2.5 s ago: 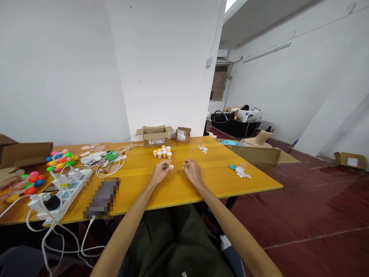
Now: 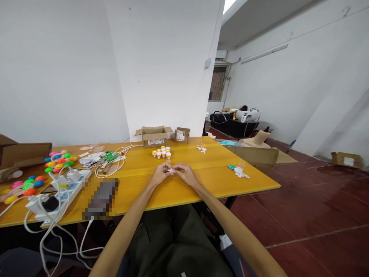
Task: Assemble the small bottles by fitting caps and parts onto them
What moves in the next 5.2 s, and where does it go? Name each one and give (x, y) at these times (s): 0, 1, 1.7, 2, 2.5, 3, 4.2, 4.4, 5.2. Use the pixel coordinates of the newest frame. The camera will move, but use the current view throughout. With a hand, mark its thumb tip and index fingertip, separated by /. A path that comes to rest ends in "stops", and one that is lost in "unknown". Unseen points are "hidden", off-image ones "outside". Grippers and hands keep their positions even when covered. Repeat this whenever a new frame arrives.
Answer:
left hand: (175, 174)/(170, 170) (175, 175)/(171, 173) (173, 175)/(172, 174) (174, 172)/(172, 171) (174, 168)/(173, 170) (174, 168)/(174, 173) (172, 176)/(171, 174) (173, 178)/(171, 176) (173, 178)/(172, 177)

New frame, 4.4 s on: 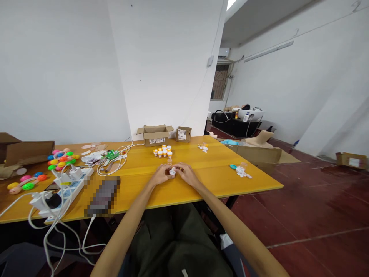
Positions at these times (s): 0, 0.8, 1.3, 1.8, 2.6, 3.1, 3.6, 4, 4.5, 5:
left hand: (174, 177)/(172, 175) (174, 176)/(173, 176) (175, 176)/(173, 175) (175, 176)/(173, 175) (175, 176)/(174, 175) (175, 176)/(173, 175) (175, 175)/(174, 175) (175, 175)/(175, 175) (175, 176)/(173, 175) (174, 170)/(174, 164)

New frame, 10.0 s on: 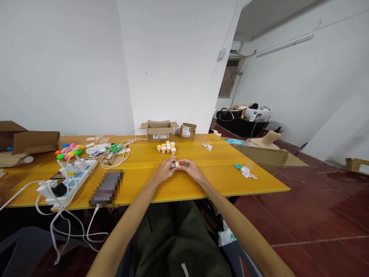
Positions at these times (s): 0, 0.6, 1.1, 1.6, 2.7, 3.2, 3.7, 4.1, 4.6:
right hand: (176, 168)/(175, 163) (176, 168)/(175, 164) (176, 166)/(174, 163) (176, 165)/(173, 165) (174, 164)/(172, 166) (173, 165)/(168, 164) (175, 165)/(168, 165) (176, 166)/(169, 167) (175, 165)/(169, 164)

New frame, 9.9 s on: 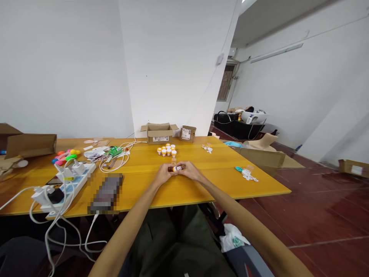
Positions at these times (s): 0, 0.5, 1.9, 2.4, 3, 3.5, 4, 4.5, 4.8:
left hand: (178, 173)/(179, 172) (177, 173)/(175, 172) (176, 173)/(174, 173) (176, 171)/(173, 172) (176, 171)/(177, 169) (177, 170)/(177, 168) (176, 170)/(177, 169) (172, 169)/(175, 167) (177, 170)/(176, 169)
right hand: (174, 174)/(173, 169) (174, 172)/(173, 171) (171, 169)/(176, 171) (169, 169)/(175, 169) (171, 168)/(171, 166) (170, 168)/(171, 167) (169, 167)/(171, 167) (168, 165)/(170, 166) (171, 168)/(170, 167)

